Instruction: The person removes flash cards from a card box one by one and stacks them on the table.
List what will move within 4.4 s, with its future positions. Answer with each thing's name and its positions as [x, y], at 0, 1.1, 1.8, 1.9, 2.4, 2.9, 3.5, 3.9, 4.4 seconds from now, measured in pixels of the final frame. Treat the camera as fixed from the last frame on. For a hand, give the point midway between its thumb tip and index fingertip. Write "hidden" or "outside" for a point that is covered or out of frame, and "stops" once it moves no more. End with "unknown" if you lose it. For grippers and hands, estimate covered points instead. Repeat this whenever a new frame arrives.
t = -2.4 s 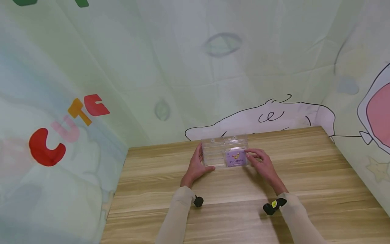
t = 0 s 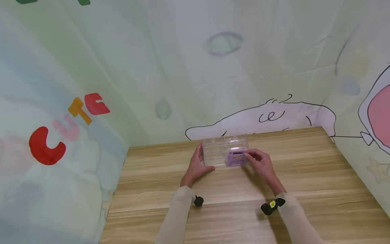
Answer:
purple sandals flash card: [237, 160] [247, 164] [251, 175] [252, 176] [254, 179] stops
right hand: [237, 153] [247, 153] [249, 162] [250, 163] [252, 168] [251, 168] [252, 168] [250, 164] [244, 157]

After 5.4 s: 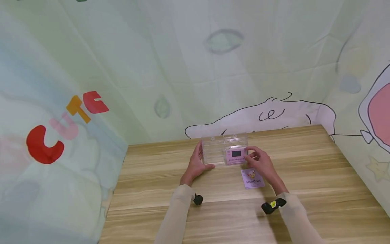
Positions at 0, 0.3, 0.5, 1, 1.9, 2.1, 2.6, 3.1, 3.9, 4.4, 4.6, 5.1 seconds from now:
pink blackboard flash card: [236, 156] [236, 157] [237, 157] [236, 158] [239, 155] [241, 156] [247, 161] [249, 167] [252, 174] [253, 176] stops
right hand: [237, 153] [237, 152] [237, 152] [237, 152] [240, 149] [242, 149] [247, 151] [249, 156] [251, 162] [251, 164] stops

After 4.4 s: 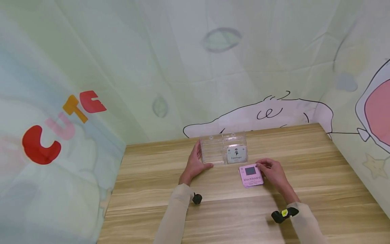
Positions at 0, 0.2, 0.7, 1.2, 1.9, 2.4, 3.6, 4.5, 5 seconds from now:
right hand: [249, 163] [249, 163] [249, 165] [249, 164] [250, 163] [251, 164] [241, 152] [238, 150] [238, 150]

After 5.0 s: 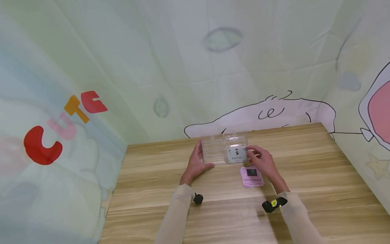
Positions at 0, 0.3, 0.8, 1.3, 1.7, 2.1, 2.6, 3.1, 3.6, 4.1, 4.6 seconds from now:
pale blue father flash card: [237, 155] [237, 155] [236, 155] [236, 156] [236, 157] [236, 157] [236, 157] [238, 156] [241, 156] [244, 160] [247, 166]
right hand: [239, 150] [238, 150] [238, 150] [237, 150] [238, 151] [237, 151] [237, 150] [238, 148] [242, 148] [245, 150] [248, 154]

